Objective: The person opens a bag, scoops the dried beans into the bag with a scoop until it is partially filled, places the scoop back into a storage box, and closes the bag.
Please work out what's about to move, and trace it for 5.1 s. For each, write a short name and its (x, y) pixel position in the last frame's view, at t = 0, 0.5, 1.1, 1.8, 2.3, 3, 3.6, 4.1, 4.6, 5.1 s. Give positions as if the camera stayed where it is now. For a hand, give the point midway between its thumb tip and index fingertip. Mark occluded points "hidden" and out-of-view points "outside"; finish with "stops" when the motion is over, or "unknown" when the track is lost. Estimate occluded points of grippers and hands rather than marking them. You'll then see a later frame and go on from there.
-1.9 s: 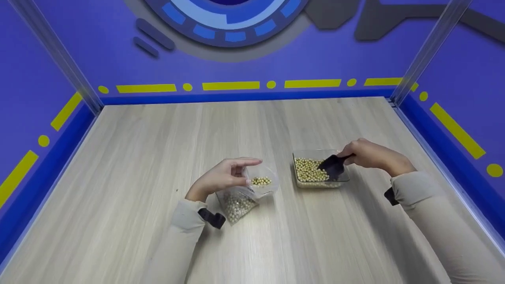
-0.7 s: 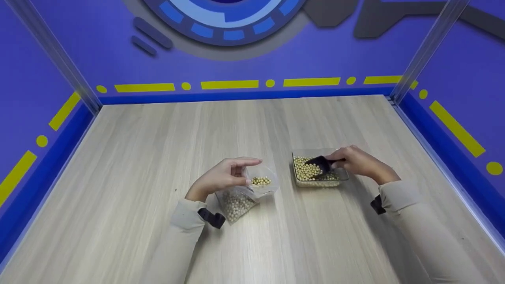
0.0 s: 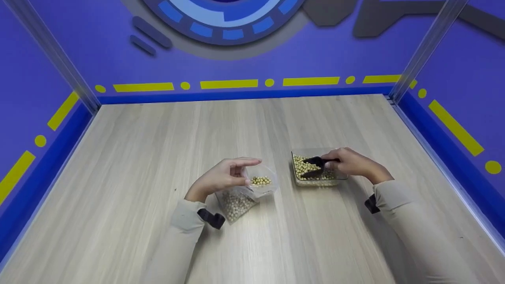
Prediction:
black plastic scoop: (315, 166) (314, 165) (313, 166) (314, 165) (315, 164) (316, 163) (317, 163) (317, 163) (318, 159) (314, 155)
right hand: (326, 165) (325, 165) (325, 166) (329, 163) (330, 162) (330, 161) (332, 161) (332, 161) (333, 158) (330, 154)

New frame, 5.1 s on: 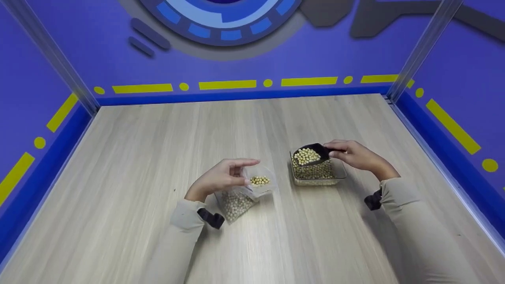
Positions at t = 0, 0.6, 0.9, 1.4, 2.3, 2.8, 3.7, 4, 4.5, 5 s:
black plastic scoop: (312, 155) (300, 157) (292, 159) (282, 163) (276, 166) (275, 166) (274, 164) (273, 162) (275, 158) (279, 156)
right hand: (328, 153) (314, 155) (307, 158) (297, 160) (292, 163) (291, 162) (290, 160) (289, 158) (290, 154) (294, 152)

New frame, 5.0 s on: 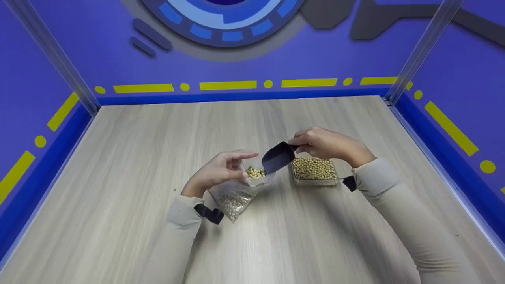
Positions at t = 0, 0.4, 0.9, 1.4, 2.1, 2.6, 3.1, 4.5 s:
black plastic scoop: (279, 156) (285, 152) (301, 150) (315, 149) (330, 154) (334, 155) (331, 156) (320, 157)
right hand: (294, 152) (300, 148) (316, 145) (330, 145) (344, 150) (348, 153) (346, 155) (331, 155)

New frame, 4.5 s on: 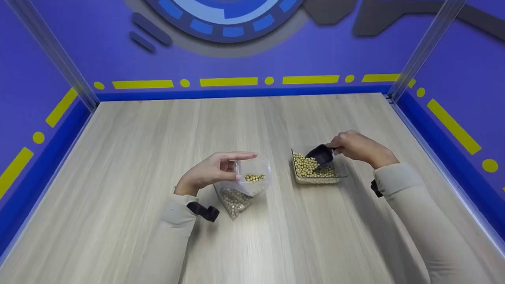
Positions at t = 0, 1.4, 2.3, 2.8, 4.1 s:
black plastic scoop: (321, 155) (313, 159) stops
right hand: (332, 152) (324, 160) (325, 160) (324, 160) (328, 157)

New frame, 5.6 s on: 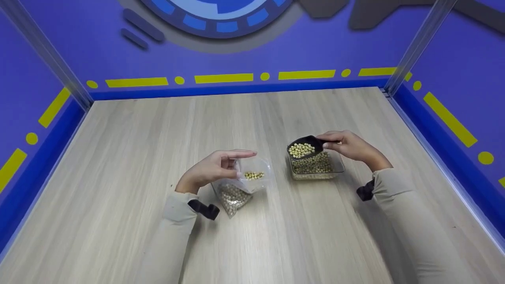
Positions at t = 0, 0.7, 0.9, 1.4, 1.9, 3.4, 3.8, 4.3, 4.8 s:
black plastic scoop: (306, 148) (293, 147) (289, 149) (280, 154) stops
right hand: (321, 145) (307, 145) (303, 146) (295, 150) (292, 150) stops

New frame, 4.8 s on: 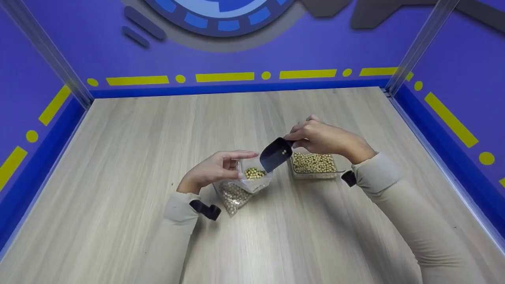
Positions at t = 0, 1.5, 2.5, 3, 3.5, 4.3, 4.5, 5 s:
black plastic scoop: (277, 153) (280, 151) (301, 149) (310, 151) (311, 157) (310, 159) (321, 157) (321, 157)
left hand: (253, 169) (252, 169) (245, 168) stops
right hand: (291, 148) (295, 146) (318, 147) (326, 150) (326, 155) (324, 150) (319, 147) (292, 160)

